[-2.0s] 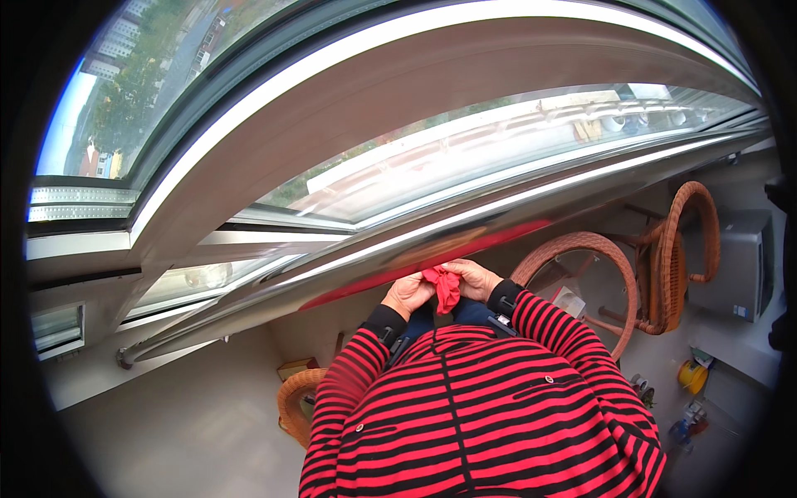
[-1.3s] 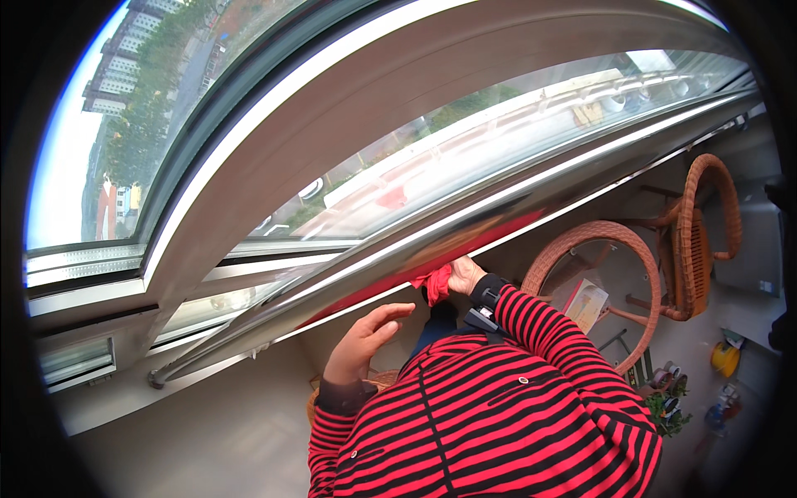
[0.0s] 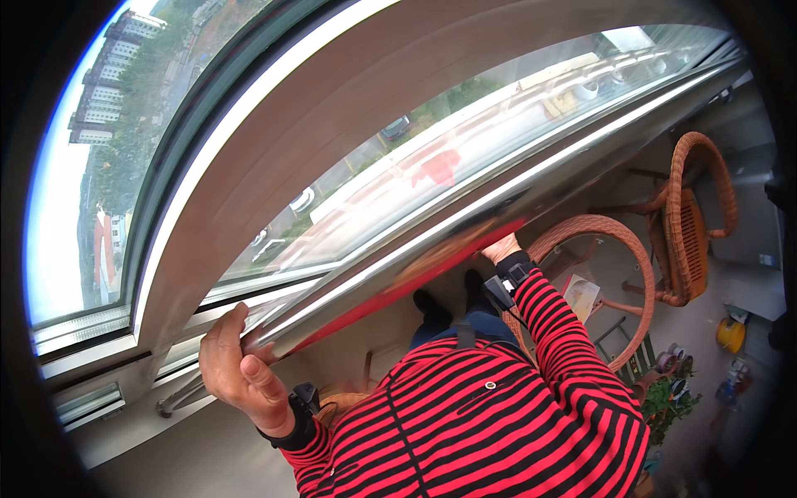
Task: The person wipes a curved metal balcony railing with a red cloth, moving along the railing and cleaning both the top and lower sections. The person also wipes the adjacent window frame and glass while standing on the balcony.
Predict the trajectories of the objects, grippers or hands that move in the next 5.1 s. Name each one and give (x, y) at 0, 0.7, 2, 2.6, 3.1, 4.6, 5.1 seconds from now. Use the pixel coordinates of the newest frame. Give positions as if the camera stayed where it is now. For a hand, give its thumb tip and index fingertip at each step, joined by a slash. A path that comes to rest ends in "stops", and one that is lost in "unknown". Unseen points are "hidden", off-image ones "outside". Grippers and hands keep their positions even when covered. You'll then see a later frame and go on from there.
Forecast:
red cloth: (436, 278) (482, 240) (590, 172) (443, 266) (527, 229) (687, 53) (690, 44)
left hand: (249, 360)/(239, 306) (236, 353)/(234, 307) (225, 353)/(232, 317) (261, 344)/(248, 300) (284, 329)/(259, 296) (275, 335)/(258, 300) (279, 326)/(264, 304)
right hand: (489, 202)/(480, 206) (500, 199)/(485, 193) (613, 151)/(600, 139) (456, 227)/(438, 229) (539, 222)/(534, 205) (705, 54)/(696, 44) (707, 46)/(703, 42)

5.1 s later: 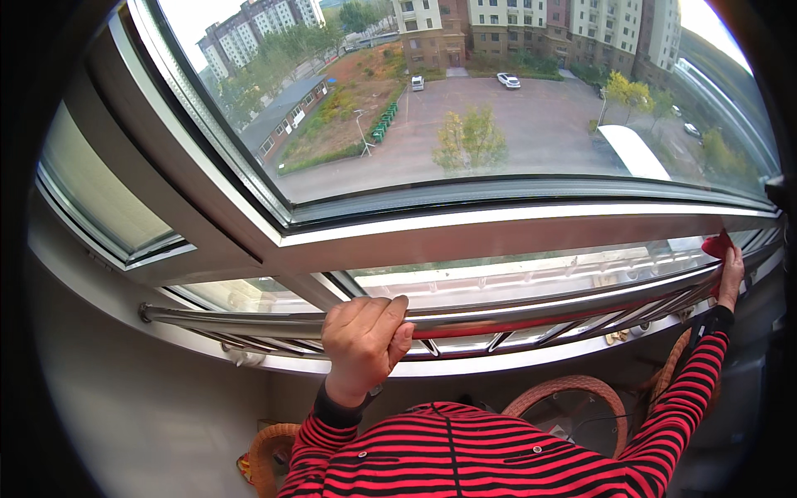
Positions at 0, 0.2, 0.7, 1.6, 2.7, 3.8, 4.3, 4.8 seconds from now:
red cloth: (717, 247) (708, 249) (673, 261) (515, 287) (422, 315) (348, 300) (269, 309) (227, 317)
left hand: (414, 319)/(402, 301) (412, 318)/(403, 301) (415, 316)/(405, 300) (416, 316)/(406, 298) (460, 339)/(462, 301) (401, 344)/(377, 310) (284, 331)/(278, 307) (230, 326)/(228, 308)
right hand: (730, 247)/(728, 244) (721, 248)/(718, 245) (692, 262)/(690, 256) (518, 301)/(533, 280) (510, 278)/(516, 257) (514, 291)/(523, 273) (556, 282)/(552, 263) (578, 283)/(572, 265)

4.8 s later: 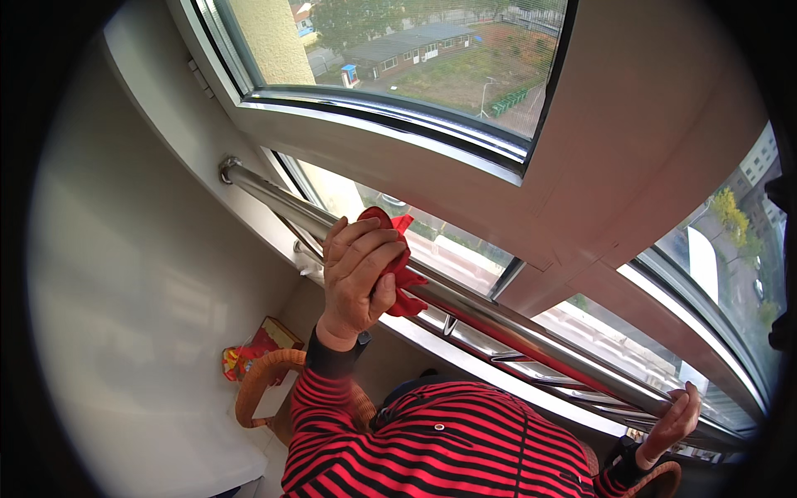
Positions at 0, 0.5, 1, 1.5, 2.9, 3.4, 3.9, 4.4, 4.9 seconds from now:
red cloth: (394, 255) (296, 206) (256, 180) (285, 194) (561, 319) (406, 262) (324, 218) (331, 200) (357, 226)
left hand: (393, 270)/(399, 243) (280, 198)/(289, 186) (238, 169)/(246, 159) (272, 189)/(280, 179) (576, 367)/(594, 346) (391, 277)/(413, 249) (315, 219)/(315, 197) (297, 173)/(293, 168) (335, 199)/(333, 192)

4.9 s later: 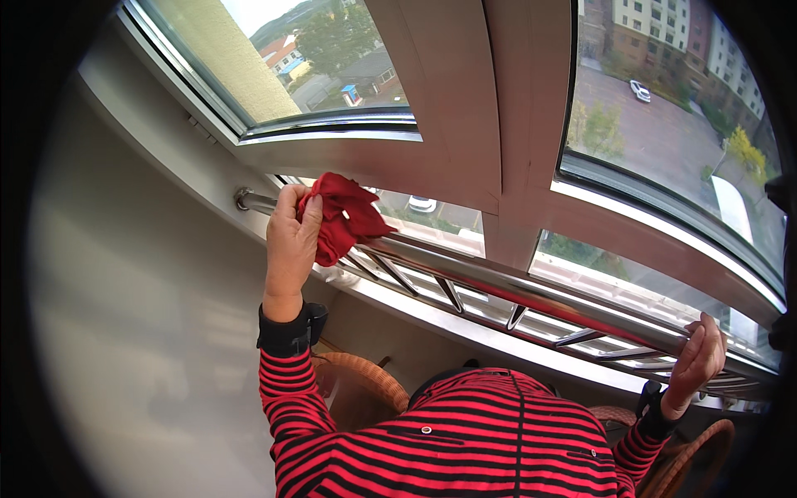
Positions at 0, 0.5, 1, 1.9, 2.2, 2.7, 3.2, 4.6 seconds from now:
red cloth: (344, 217) (357, 236) (305, 214) (378, 245) (393, 240) (509, 280) (541, 297) (474, 279)
left hand: (320, 198)/(320, 194) (318, 224)/(325, 187) (291, 205)/(288, 195) (355, 215)/(362, 204) (373, 213)/(375, 209) (479, 282)/(482, 270) (494, 240)/(487, 230) (431, 233)/(434, 210)
right hand: (704, 327)/(704, 311) (704, 325)/(703, 311) (704, 324)/(704, 309) (703, 326)/(704, 310) (704, 324)/(706, 311) (522, 322)/(548, 267) (590, 316)/(611, 306) (525, 275)/(518, 261)

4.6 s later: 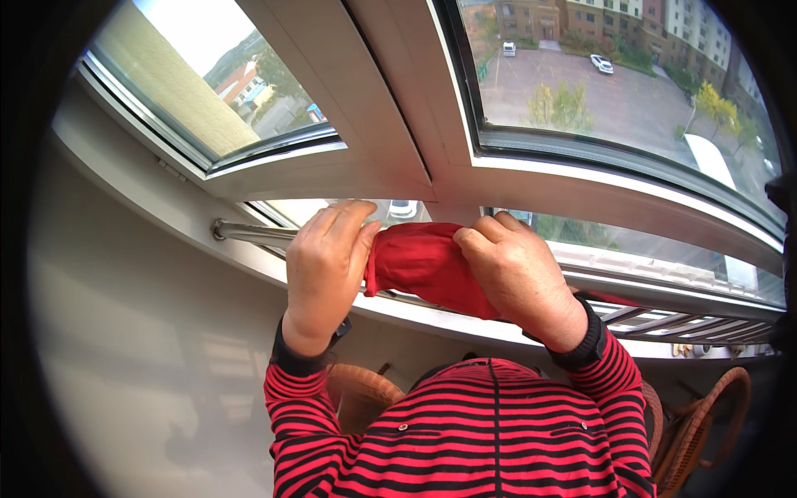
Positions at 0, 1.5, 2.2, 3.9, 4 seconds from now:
red cloth: (426, 265) (266, 236) (432, 266) (610, 288) (608, 287)
left hand: (378, 230)/(376, 208) (243, 223)/(259, 227) (431, 258)/(415, 235) (511, 289)/(496, 240) (510, 289)/(495, 240)
right hand: (478, 255)/(467, 242) (626, 424)/(601, 426) (683, 436)/(682, 440) (528, 301)/(522, 257) (519, 295)/(510, 250)

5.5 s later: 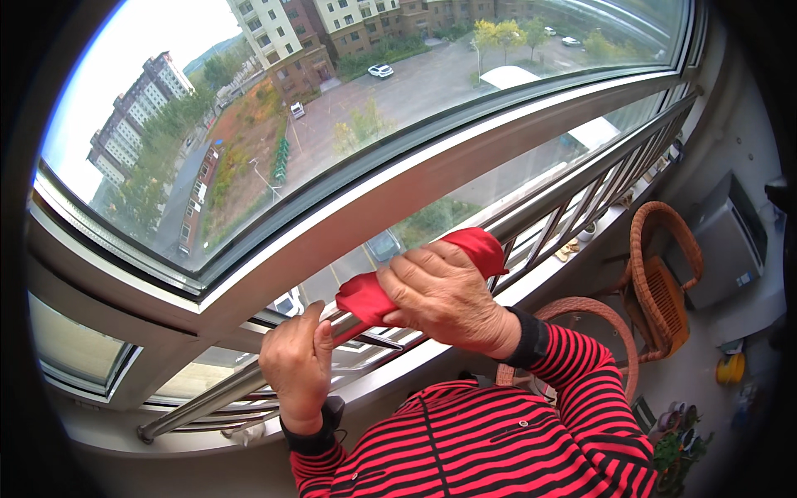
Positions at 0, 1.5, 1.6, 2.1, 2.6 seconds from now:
red cloth: (423, 274) (583, 178) (598, 163) (611, 158) (509, 227)
left hand: (329, 320)/(320, 306) (307, 328)/(304, 315) (307, 329)/(303, 317) (298, 329)/(298, 317) (314, 317)/(311, 306)
right hand: (385, 316)/(385, 271) (592, 152)/(585, 149) (608, 142)/(605, 133) (619, 132)/(617, 125) (534, 236)/(516, 224)

